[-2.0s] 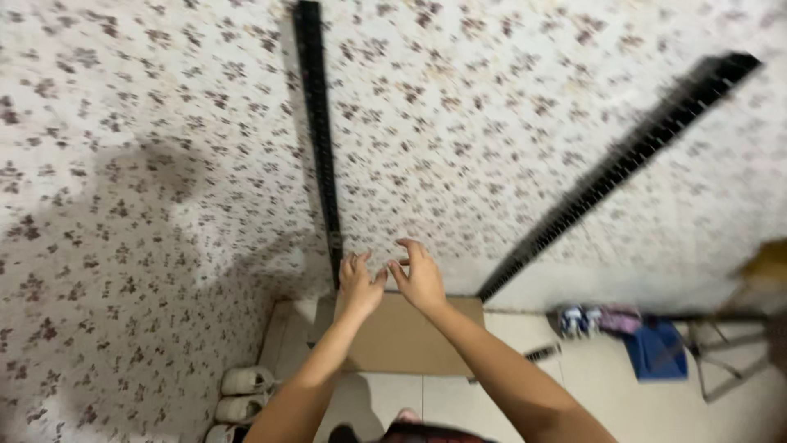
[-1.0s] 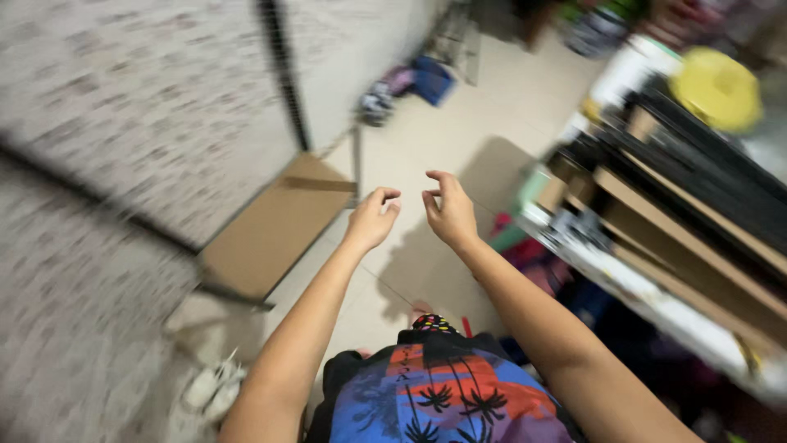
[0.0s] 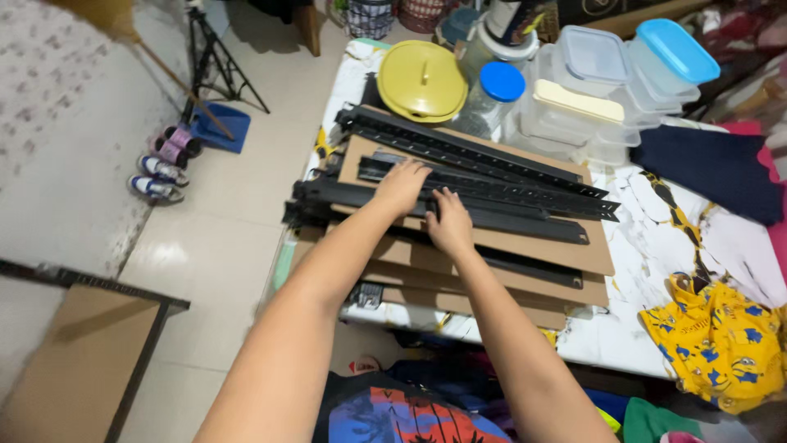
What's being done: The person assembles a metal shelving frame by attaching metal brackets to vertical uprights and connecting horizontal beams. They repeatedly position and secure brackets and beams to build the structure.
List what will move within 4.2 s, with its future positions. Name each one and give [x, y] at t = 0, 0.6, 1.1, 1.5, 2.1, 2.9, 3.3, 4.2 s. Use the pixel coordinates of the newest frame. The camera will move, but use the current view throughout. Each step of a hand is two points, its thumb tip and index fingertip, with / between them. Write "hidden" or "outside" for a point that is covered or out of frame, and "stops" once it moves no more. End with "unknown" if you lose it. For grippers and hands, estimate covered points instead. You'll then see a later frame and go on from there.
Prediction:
black perforated metal upright: [489, 191] [470, 173] [474, 213] [68, 384] outside outside outside outside
left hand: [414, 189]/[428, 169] [403, 177]/[403, 175] [368, 155]/[366, 157] [251, 193]/[245, 183] [182, 329]/[147, 313] [193, 291]/[159, 274] [203, 273]/[172, 251] [193, 269]/[172, 251]
right hand: [428, 212]/[436, 190] [413, 210]/[419, 198] [403, 177]/[409, 166] [278, 196]/[277, 190] [159, 330]/[158, 306] [167, 275]/[170, 264] [163, 265]/[164, 254] [179, 258]/[185, 251]

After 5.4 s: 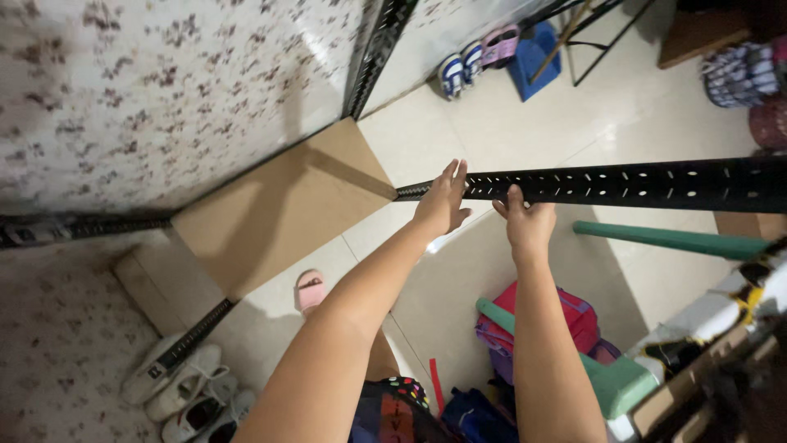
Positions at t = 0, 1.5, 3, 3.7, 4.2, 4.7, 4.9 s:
black perforated metal upright: [603, 186] [619, 181] [562, 161] [564, 163] [571, 182] [566, 161] [571, 163]
left hand: [470, 213]/[463, 160] [445, 193]/[445, 179] [435, 198]/[441, 155] [436, 198]/[439, 156] [445, 191]/[444, 162] [445, 199]/[450, 151] [450, 202]/[446, 148]
right hand: [514, 185]/[523, 182] [509, 188]/[509, 185] [478, 171]/[483, 164] [480, 170]/[489, 164] [467, 183]/[479, 170] stops

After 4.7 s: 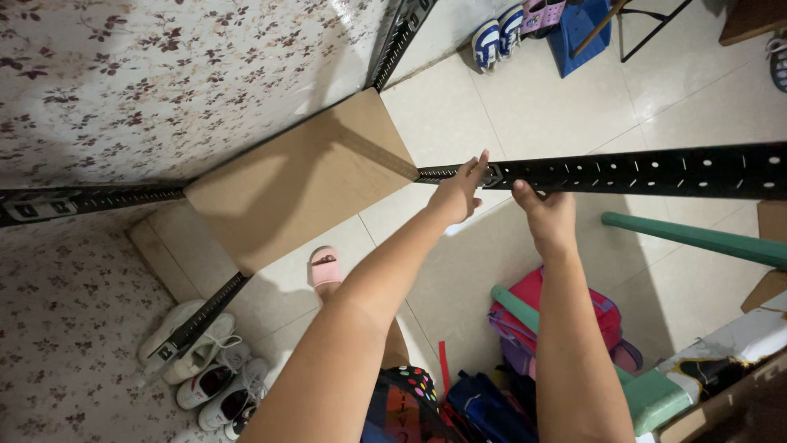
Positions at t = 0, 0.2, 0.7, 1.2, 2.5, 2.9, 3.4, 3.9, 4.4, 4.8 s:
black perforated metal upright: [621, 174] [627, 175] [638, 176] [713, 157] outside [706, 163] [659, 161] [625, 187] [611, 202] [610, 187]
left hand: [476, 201]/[486, 151] [482, 206]/[483, 148] [471, 207]/[472, 157] [659, 193]/[662, 162] [640, 178]/[654, 161] [518, 176]/[526, 169] [432, 191]/[451, 155] [437, 228]/[440, 173] [440, 225]/[449, 172] [448, 219]/[461, 174]
right hand: [517, 184]/[525, 174] [510, 185]/[521, 173] [517, 188]/[525, 182] [544, 246]/[555, 236] [556, 185]/[560, 174] [549, 194]/[595, 171] [491, 212]/[531, 201] [484, 212]/[523, 197] [490, 212]/[529, 197] [481, 211]/[521, 194]

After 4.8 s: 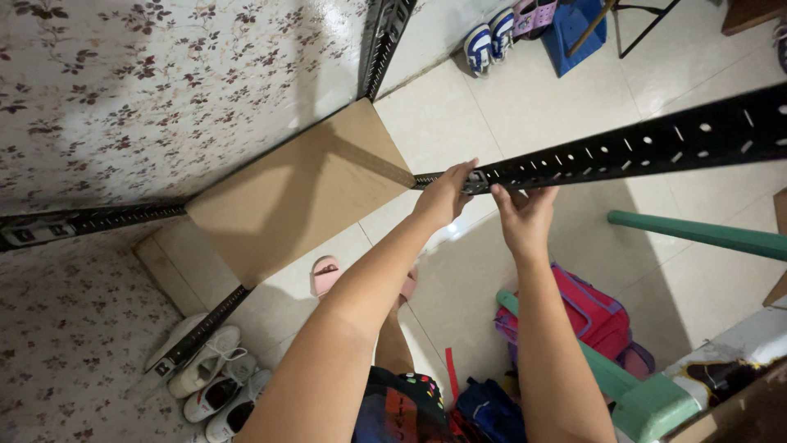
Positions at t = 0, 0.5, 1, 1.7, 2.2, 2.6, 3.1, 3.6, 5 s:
black perforated metal upright: [609, 154] [607, 170] [611, 178] [605, 195] [604, 192] [601, 182] [610, 185] [618, 184] [617, 173]
left hand: [468, 199]/[477, 158] [480, 199]/[478, 148] [474, 193]/[485, 154] [474, 206]/[480, 158] [482, 186]/[483, 170] [481, 183]/[483, 167] [489, 184]/[473, 157] [489, 185]/[478, 157] [502, 185]/[487, 160]
right hand: [498, 186]/[532, 168] [506, 186]/[523, 175] [504, 190]/[521, 181] [497, 199]/[505, 188] [493, 196]/[502, 189] [493, 192]/[501, 186] [495, 193]/[503, 177] [501, 196]/[515, 179] [498, 198]/[512, 185]

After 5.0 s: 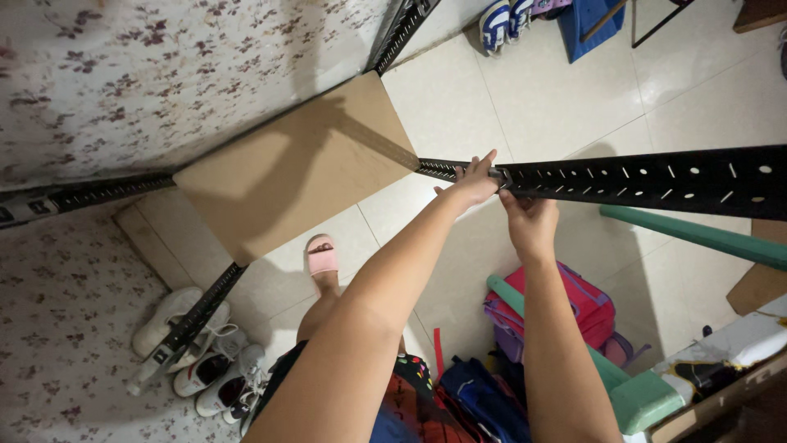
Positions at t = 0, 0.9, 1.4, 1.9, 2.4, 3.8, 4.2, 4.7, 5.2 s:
black perforated metal upright: [627, 180] [621, 235] [616, 256] [614, 266] [616, 268] [623, 229] [637, 143] [645, 32] [645, 32]
left hand: [507, 177]/[493, 149] [508, 177]/[511, 177] [532, 187]/[530, 184] [531, 198]/[537, 191] [525, 193]/[530, 188] [491, 218]/[500, 216] [479, 224]/[495, 192] [506, 304]/[534, 295] outside
right hand: [505, 191]/[521, 180] [501, 193]/[521, 190] [521, 192]/[526, 192] [524, 203]/[527, 205] [523, 202]/[526, 204] [498, 223]/[494, 227] [479, 237]/[530, 220] [512, 283]/[513, 286] [686, 441]/[681, 432]

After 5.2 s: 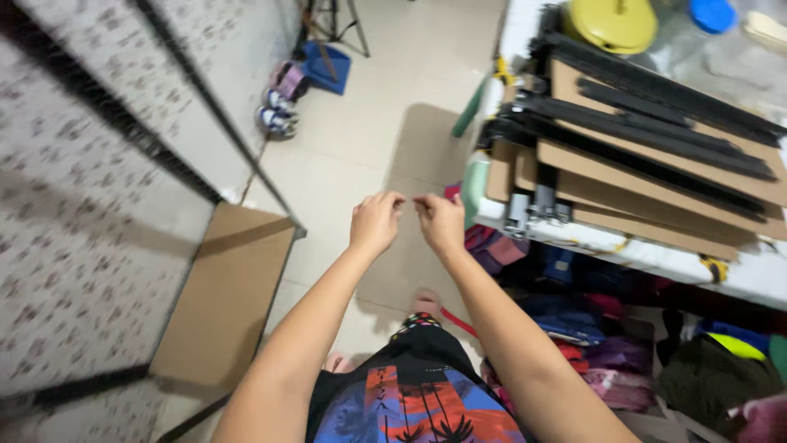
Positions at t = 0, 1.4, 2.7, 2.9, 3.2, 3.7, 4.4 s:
black perforated metal upright: [664, 89] [590, 77] [366, 55] [268, 164] [126, 362] outside outside
left hand: [401, 212]/[400, 203] [533, 108]/[533, 105] [375, 142]/[324, 126] [304, 201]/[249, 195] [219, 322]/[158, 351] outside outside
right hand: [415, 204]/[416, 202] [551, 122]/[552, 115] [352, 173]/[351, 168] [300, 231]/[277, 203] [232, 335]/[224, 331] outside outside

